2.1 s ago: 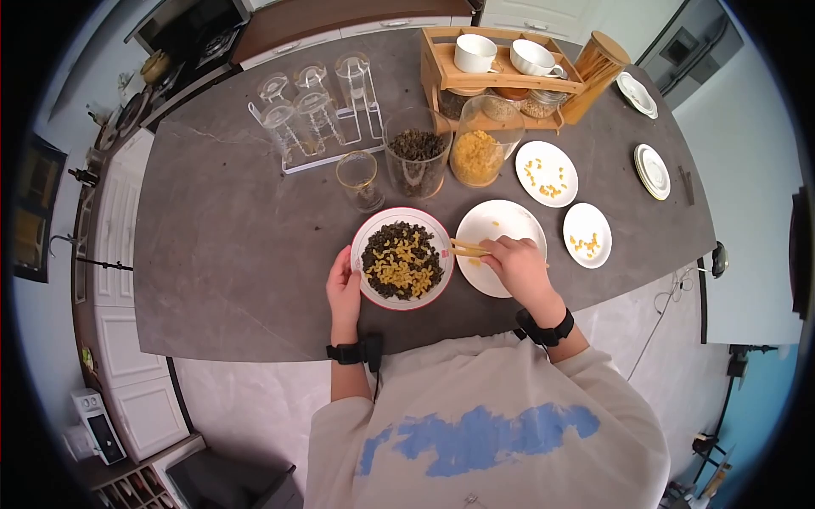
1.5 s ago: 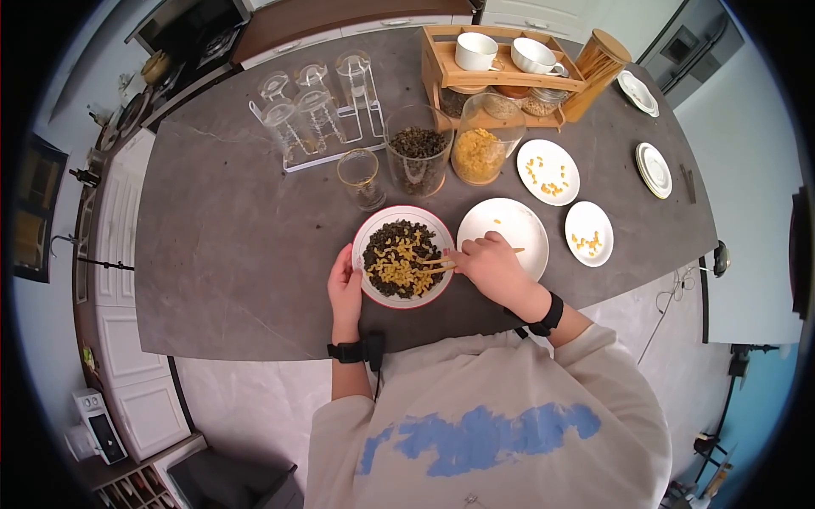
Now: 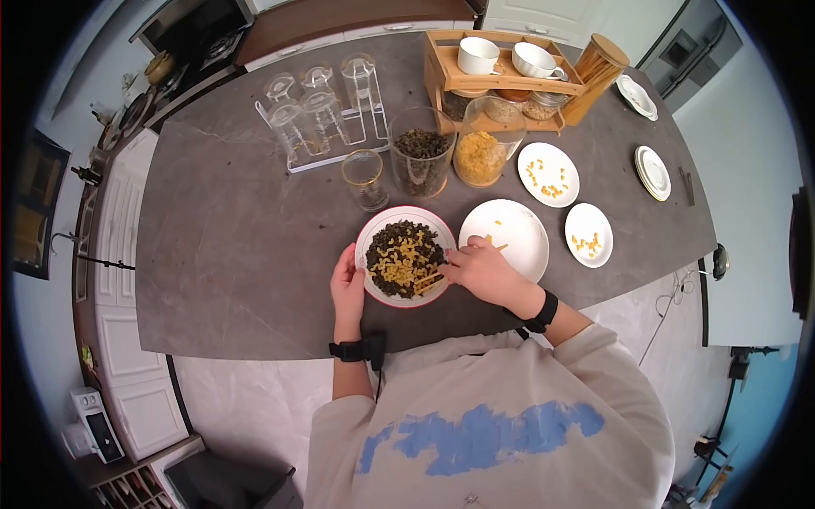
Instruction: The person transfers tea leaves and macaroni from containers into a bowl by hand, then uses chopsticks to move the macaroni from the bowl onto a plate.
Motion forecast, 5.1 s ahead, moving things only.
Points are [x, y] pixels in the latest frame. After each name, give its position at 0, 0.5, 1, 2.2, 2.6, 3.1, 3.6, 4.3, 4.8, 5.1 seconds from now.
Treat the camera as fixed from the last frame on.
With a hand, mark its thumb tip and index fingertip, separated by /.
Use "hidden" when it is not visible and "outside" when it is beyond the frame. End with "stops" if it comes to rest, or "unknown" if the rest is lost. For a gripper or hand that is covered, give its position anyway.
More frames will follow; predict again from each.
wooden chopsticks: [437, 274] [448, 247] [440, 263] [440, 261] [490, 228] [507, 227] [504, 238] [537, 251] [484, 245] [490, 250]
small bunch of yellow macaroni: hidden hidden hidden [422, 265] [476, 249] stops
right hand: [456, 276]/[445, 269] [470, 252]/[464, 244] [459, 265]/[453, 257] [461, 261]/[456, 261] [505, 237]/[502, 228] [519, 239]/[519, 225] [517, 248]/[515, 234] [549, 263]/[551, 250] [498, 257]/[499, 240] [504, 265]/[507, 247]

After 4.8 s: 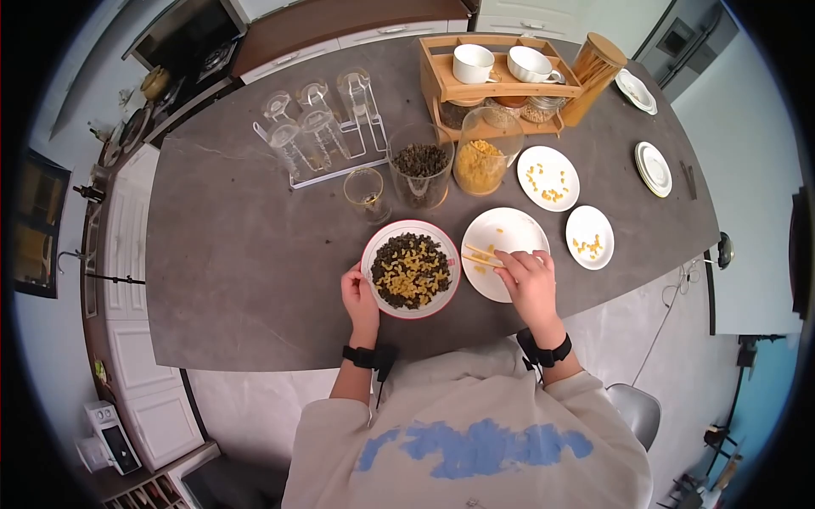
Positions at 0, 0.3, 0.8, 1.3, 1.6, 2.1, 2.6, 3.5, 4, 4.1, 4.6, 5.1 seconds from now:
wooden chopsticks: [485, 258] [491, 263] [494, 276] [446, 293] [442, 289] [435, 286] [439, 286] [445, 282] [445, 278] [451, 274] [501, 261] [449, 284]
right hand: [499, 269]/[500, 254] [505, 278]/[507, 260] [509, 290]/[511, 272] [463, 302]/[460, 287] [460, 300]/[460, 287] [451, 291]/[446, 279] [455, 292]/[453, 284] [463, 291]/[461, 280] [459, 284]/[458, 273] [467, 281]/[465, 271] [510, 271]/[513, 260] [464, 291]/[462, 279]

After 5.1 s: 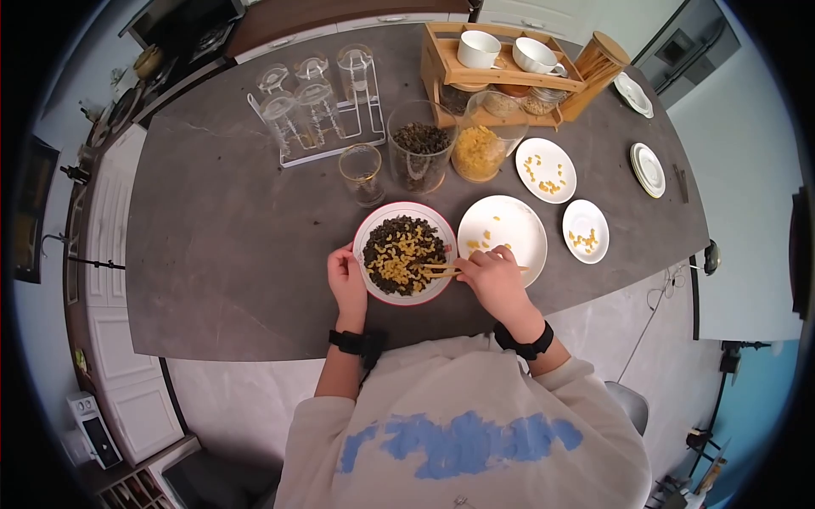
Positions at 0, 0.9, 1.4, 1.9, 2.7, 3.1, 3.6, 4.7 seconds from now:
wooden chopsticks: [446, 270] [455, 261] [505, 243] [449, 247] [425, 267] [425, 268] [449, 258] [471, 265]
right hand: [462, 277]/[460, 265] [471, 268]/[471, 258] [513, 252]/[514, 240] [465, 258]/[466, 245] [441, 277]/[438, 263] [438, 275]/[438, 266] [466, 267]/[465, 254] [485, 275]/[487, 262]

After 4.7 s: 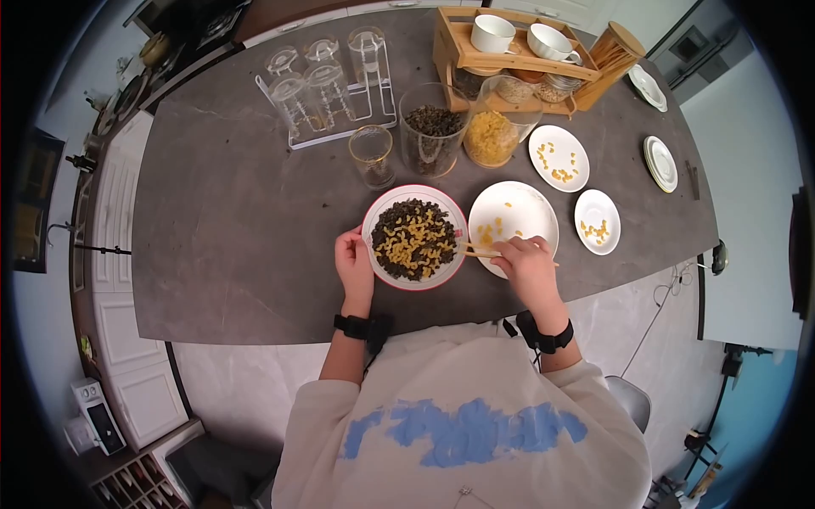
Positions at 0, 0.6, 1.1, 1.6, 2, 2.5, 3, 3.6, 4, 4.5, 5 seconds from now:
wooden chopsticks: [481, 251] [443, 257] [443, 260] [501, 243] [516, 238] [481, 238] [478, 243] [474, 243] [461, 239] [432, 233] [432, 226]
right hand: [496, 262]/[498, 248] [461, 263]/[458, 253] [461, 265]/[460, 256] [512, 251]/[515, 243] [526, 251]/[531, 241] [503, 253]/[501, 237] [496, 259]/[494, 242] [495, 260]/[490, 244] [481, 258]/[479, 240] [452, 246]/[450, 234] [456, 234]/[453, 223]

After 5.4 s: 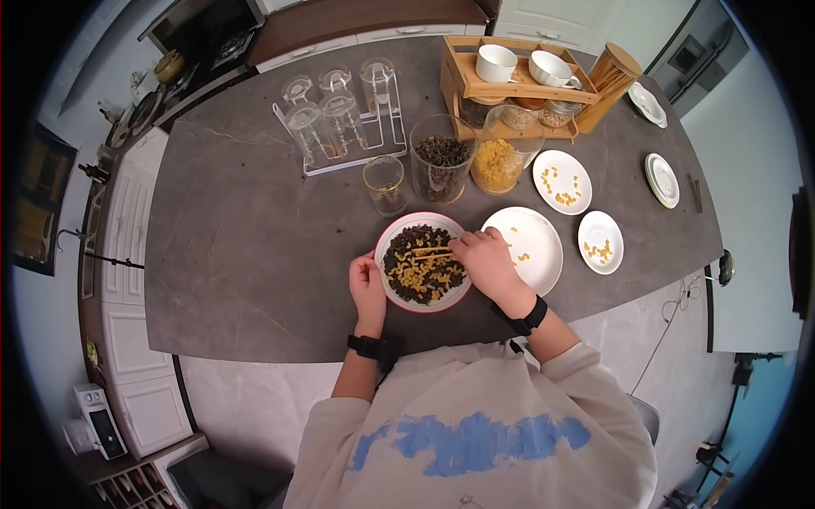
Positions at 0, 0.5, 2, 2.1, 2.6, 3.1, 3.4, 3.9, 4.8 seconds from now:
wooden chopsticks: [438, 252] [441, 255] [436, 256] [437, 257] [445, 260] [450, 259] [448, 267] stops
right hand: [461, 255]/[457, 249] [468, 259]/[461, 253] [457, 264]/[456, 255] [457, 264]/[455, 256] [466, 268]/[465, 262] [470, 270]/[472, 258] [469, 277]/[470, 265] stops

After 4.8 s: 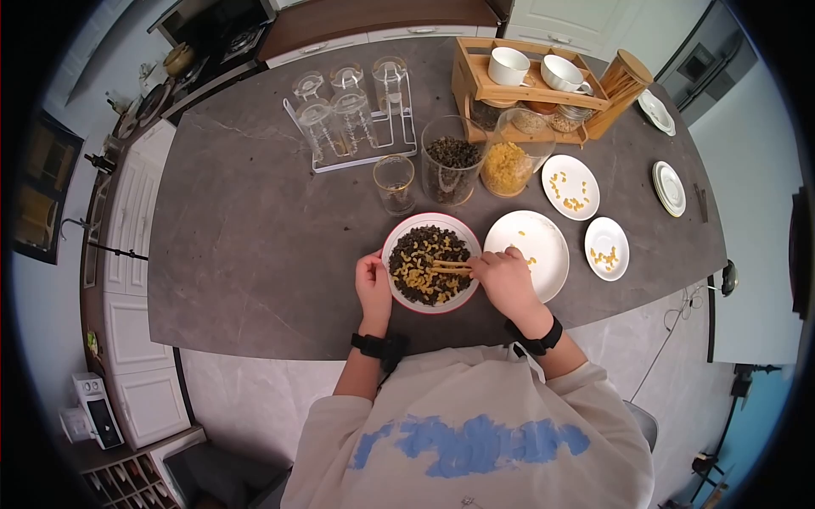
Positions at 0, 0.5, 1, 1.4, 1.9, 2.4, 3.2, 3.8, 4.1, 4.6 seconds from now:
wooden chopsticks: [455, 267] [512, 259] [525, 261] [488, 266] [471, 268] [466, 272] [464, 274] [519, 262] [518, 262] [482, 259]
right hand: [477, 273]/[478, 269] [528, 270]/[529, 260] [540, 274]/[541, 264] [507, 280]/[508, 268] [489, 278]/[493, 272] [482, 281]/[485, 272] [481, 283]/[482, 274] [532, 274]/[535, 265] [530, 275]/[533, 267] [497, 272]/[500, 263]

